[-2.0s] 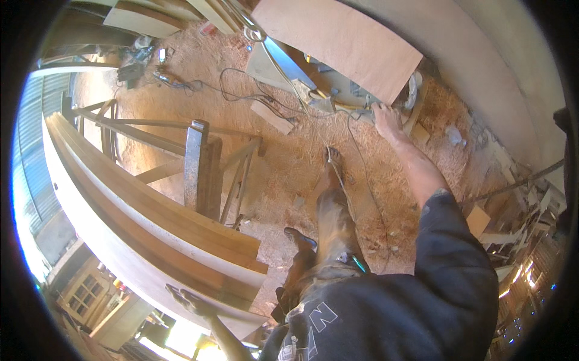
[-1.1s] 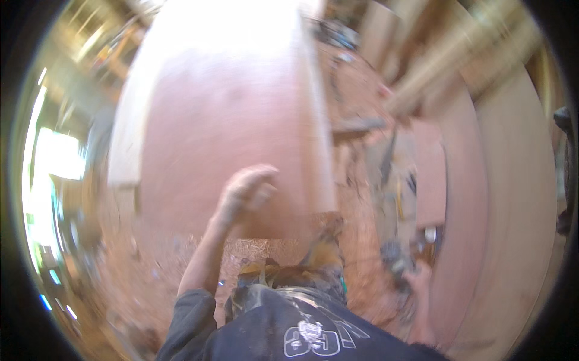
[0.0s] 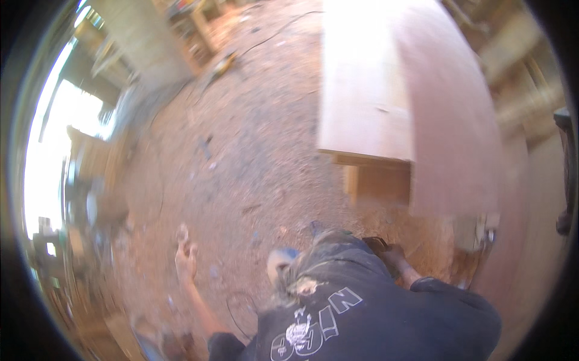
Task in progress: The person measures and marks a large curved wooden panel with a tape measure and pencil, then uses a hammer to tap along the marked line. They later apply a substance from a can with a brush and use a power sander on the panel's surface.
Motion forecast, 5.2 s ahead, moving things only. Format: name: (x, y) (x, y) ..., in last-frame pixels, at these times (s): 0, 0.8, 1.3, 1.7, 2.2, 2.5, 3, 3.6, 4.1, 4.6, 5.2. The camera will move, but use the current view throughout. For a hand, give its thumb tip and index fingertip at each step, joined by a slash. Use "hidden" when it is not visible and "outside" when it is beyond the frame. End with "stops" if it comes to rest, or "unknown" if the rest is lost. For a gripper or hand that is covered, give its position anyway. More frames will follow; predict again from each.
grey electric plunge router: (375, 246) (290, 170) (289, 76) outside outside outside outside outside outside stops
left hand: (196, 251)/(188, 243) (160, 151)/(158, 156) (206, 56)/(206, 60) (269, 1)/(271, 10) outside outside outside outside outside outside outside
right hand: (376, 255)/(383, 251) (291, 168)/(293, 173) (307, 63)/(302, 76) outside outside outside outside outside outside stops

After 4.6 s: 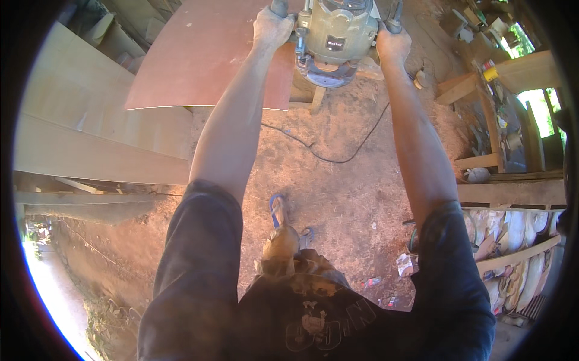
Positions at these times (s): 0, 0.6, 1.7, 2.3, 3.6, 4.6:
grey electric plunge router: (337, 34) (336, 29) (332, 25) (330, 25) (270, 44) hidden
left hand: (292, 16)/(281, 11) (296, 13)/(282, 11) (292, 11)/(283, 6) (284, 12)/(279, 15) (211, 57)/(209, 62) outside
right hand: (375, 23)/(385, 27) (376, 26)/(384, 27) (369, 22)/(382, 27) (363, 21)/(378, 25) (417, 75)/(418, 73) (414, 25)/(414, 28)

